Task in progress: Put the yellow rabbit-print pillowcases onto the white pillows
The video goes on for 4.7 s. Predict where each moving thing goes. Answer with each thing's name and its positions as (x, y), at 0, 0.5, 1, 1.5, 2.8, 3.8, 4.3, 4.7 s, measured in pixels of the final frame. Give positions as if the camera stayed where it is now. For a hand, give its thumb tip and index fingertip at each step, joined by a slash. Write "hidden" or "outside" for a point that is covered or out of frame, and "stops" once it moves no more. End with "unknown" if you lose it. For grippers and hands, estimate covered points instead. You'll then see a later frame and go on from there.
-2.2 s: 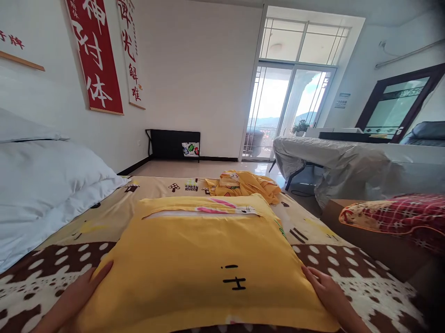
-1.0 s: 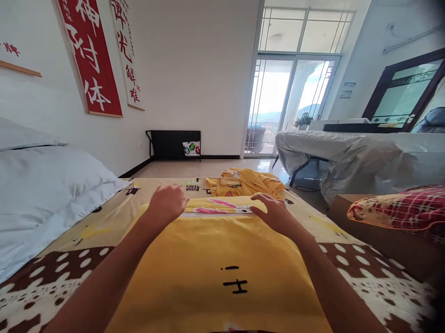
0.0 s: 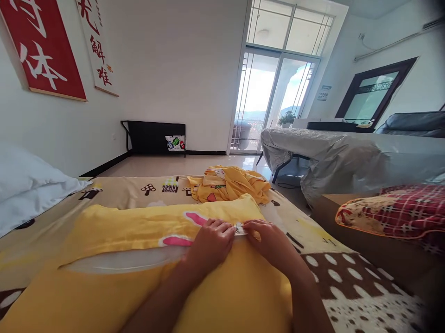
right hand: (250, 231)/(240, 232) (251, 227)/(247, 235) (256, 236)/(250, 241) (250, 237)/(254, 245) (252, 234)/(251, 240) (235, 234)/(235, 243) (243, 231)/(237, 233) (238, 228)/(236, 235)

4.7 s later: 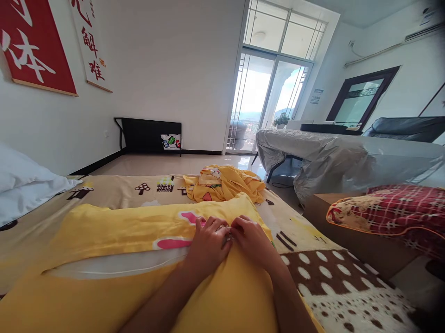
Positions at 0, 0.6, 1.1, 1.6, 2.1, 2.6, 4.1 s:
pillow in yellow rabbit-print pillowcase: (163, 283) (163, 283) (170, 281) (180, 282) (182, 283) (184, 284) (189, 284)
left hand: (230, 239)/(230, 236) (230, 240)/(234, 235) (232, 240)/(234, 236) (233, 234)/(234, 228) (226, 230)/(228, 230) (224, 224)/(224, 231) (199, 229)/(201, 234)
right hand: (233, 228)/(232, 235) (234, 219)/(237, 230) (235, 219)/(236, 230) (237, 217)/(239, 227) (232, 217)/(231, 225) (234, 229)/(226, 231) (228, 236)/(218, 236)

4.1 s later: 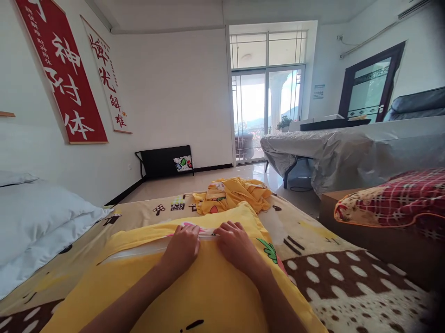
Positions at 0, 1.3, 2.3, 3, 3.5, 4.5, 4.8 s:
pillow in yellow rabbit-print pillowcase: (189, 279) (187, 280) (172, 270) (146, 299) (153, 292) (154, 281) (161, 280)
left hand: (196, 235)/(199, 240) (165, 239)/(167, 246) (130, 245)/(130, 254) (113, 256)/(121, 261) (117, 258)/(123, 263) (100, 272)/(106, 281) (113, 262)/(118, 271)
right hand: (220, 239)/(213, 241) (203, 250)/(195, 248) (200, 249)/(190, 241) (147, 262)/(142, 260) (129, 256)/(123, 263) (121, 265)/(111, 279) (127, 258)/(122, 270)

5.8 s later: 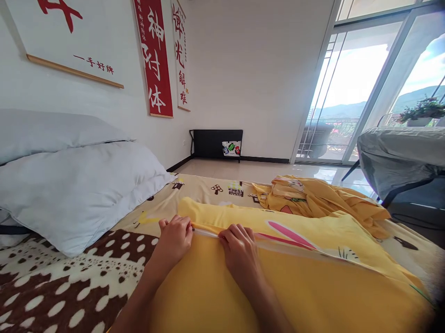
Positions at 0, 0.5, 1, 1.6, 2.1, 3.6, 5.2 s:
pillow in yellow rabbit-print pillowcase: (270, 279) (269, 280) (269, 279) (269, 280) (270, 281) (272, 290) (271, 288)
left hand: (188, 226)/(190, 234) (176, 227)/(177, 236) (178, 228)/(181, 227) (187, 223)/(189, 227) (186, 228)/(184, 236) (188, 234)/(185, 233) (192, 224)/(198, 228)
right hand: (223, 234)/(220, 241) (224, 234)/(219, 241) (225, 233)/(220, 240) (237, 235)/(230, 234) (237, 237)/(230, 237) (363, 263)/(358, 270) (384, 268)/(370, 273)

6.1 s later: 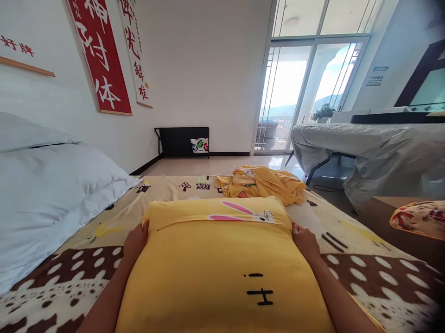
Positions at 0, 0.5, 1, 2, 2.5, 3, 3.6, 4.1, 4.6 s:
left hand: (149, 224)/(147, 232) (169, 191)/(170, 186) (203, 206)/(203, 205) (168, 212)/(170, 206) (153, 242)/(157, 225) (213, 308)/(228, 275) (120, 301)/(149, 271) outside/(138, 296) (97, 332)/(139, 292)
right hand: (292, 222)/(290, 229) (271, 191)/(271, 196) (218, 205)/(221, 206) (275, 217)/(271, 208) (322, 269)/(313, 251) (244, 302)/(228, 272) (339, 297)/(317, 271) (358, 330)/(325, 298) outside/(338, 305)

